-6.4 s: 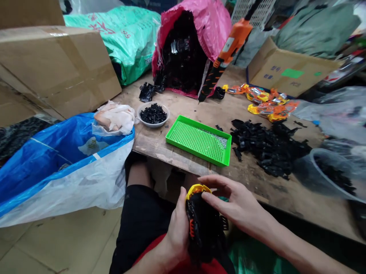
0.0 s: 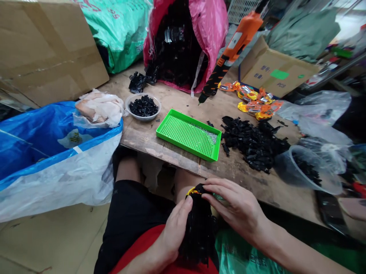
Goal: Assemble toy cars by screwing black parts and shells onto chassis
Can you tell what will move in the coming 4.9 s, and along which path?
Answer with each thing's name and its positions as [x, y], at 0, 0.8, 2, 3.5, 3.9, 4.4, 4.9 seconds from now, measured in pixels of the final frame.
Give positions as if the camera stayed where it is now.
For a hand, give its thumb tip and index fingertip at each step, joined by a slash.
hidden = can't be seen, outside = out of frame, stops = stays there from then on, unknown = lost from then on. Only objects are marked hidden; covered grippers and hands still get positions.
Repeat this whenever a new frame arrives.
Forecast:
black and yellow toy car: [198, 225] [199, 232] [196, 237] [198, 235] [199, 237] [197, 229] [196, 230]
black plastic plate part: [200, 188] [195, 197] [194, 199] [192, 203] [193, 205] [196, 200] [195, 198]
left hand: [191, 196]/[197, 195] [190, 200]/[198, 195] [189, 201]/[195, 195] [194, 203]/[203, 196] [192, 204]/[203, 202] [191, 201]/[202, 197] [188, 199]/[198, 195]
right hand: [207, 196]/[201, 191] [201, 201]/[196, 197] [200, 201]/[193, 196] [194, 200]/[193, 196] [193, 199]/[192, 201] [200, 202]/[198, 195] [198, 203]/[194, 194]

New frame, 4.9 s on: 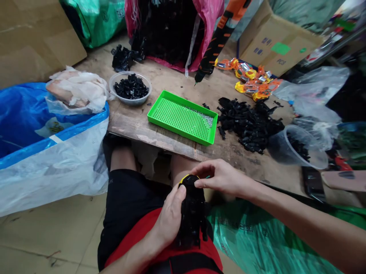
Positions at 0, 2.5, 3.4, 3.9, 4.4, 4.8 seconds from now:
black and yellow toy car: [192, 211] hidden hidden [171, 188] [176, 192] [177, 194]
black plastic plate part: [190, 182] hidden hidden [164, 161] hidden hidden
small black plastic piece: hidden hidden [133, 79] [166, 156] [164, 163] [162, 165]
right hand: [193, 186]/[189, 178] [140, 85]/[137, 91] [138, 81]/[131, 82] [171, 154]/[165, 157] [169, 165]/[167, 170] [169, 168]/[168, 173]

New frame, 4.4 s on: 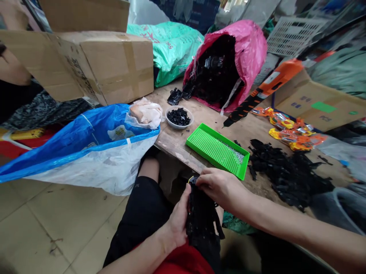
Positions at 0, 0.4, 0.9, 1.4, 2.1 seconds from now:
orange electric screwdriver: [264, 91] [264, 91] [264, 91] [264, 91] [285, 86]
left hand: [190, 185]/[212, 197] [190, 186]/[209, 196] [190, 188]/[206, 195] [192, 188]/[212, 202] [204, 195]/[213, 196]
right hand: [199, 185]/[197, 189] [198, 188]/[197, 192] [199, 189]/[198, 194] [216, 179]/[208, 182] [254, 88]/[255, 90]

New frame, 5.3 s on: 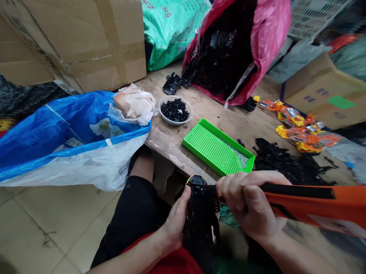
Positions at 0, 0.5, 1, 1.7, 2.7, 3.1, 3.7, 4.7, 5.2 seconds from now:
black and yellow toy car: [200, 215] [199, 214] [200, 215] [196, 213] [192, 196] [191, 196] hidden [193, 207] [192, 208]
orange electric screwdriver: [292, 202] [284, 202] [283, 201] [301, 173] [237, 106] [236, 107] [288, 100] [277, 159] [262, 154]
black plastic plate part: [197, 182] [196, 182] [196, 183] [195, 179] [189, 178] [189, 178] hidden [189, 176] [189, 177]
left hand: [189, 185]/[207, 193] [188, 185]/[207, 194] [187, 187]/[204, 190] [186, 184]/[203, 189] [184, 187]/[193, 186] [180, 184]/[188, 183] unknown
right hand: [248, 186]/[241, 193] [240, 184]/[239, 196] [235, 185]/[234, 201] [254, 164]/[253, 165] [212, 109]/[215, 114] [211, 110]/[214, 116] [239, 106]/[243, 112] [227, 153]/[230, 164] [223, 148]/[228, 157]

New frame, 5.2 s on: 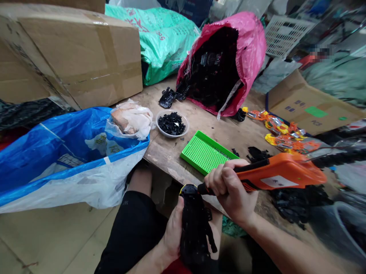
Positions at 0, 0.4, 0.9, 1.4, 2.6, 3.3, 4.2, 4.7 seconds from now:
black and yellow toy car: [195, 225] [196, 226] [197, 222] hidden hidden [201, 227] [202, 230] [202, 231]
orange electric screwdriver: [260, 176] [258, 172] [284, 134] [267, 131] [271, 130] [323, 220] [282, 214] [267, 208]
right hand: [223, 166]/[228, 174] [224, 163]/[229, 168] [259, 124]/[260, 129] [248, 122]/[247, 127] [250, 123]/[250, 127] [271, 196]/[268, 208] [227, 196]/[232, 203] [215, 196]/[221, 199]

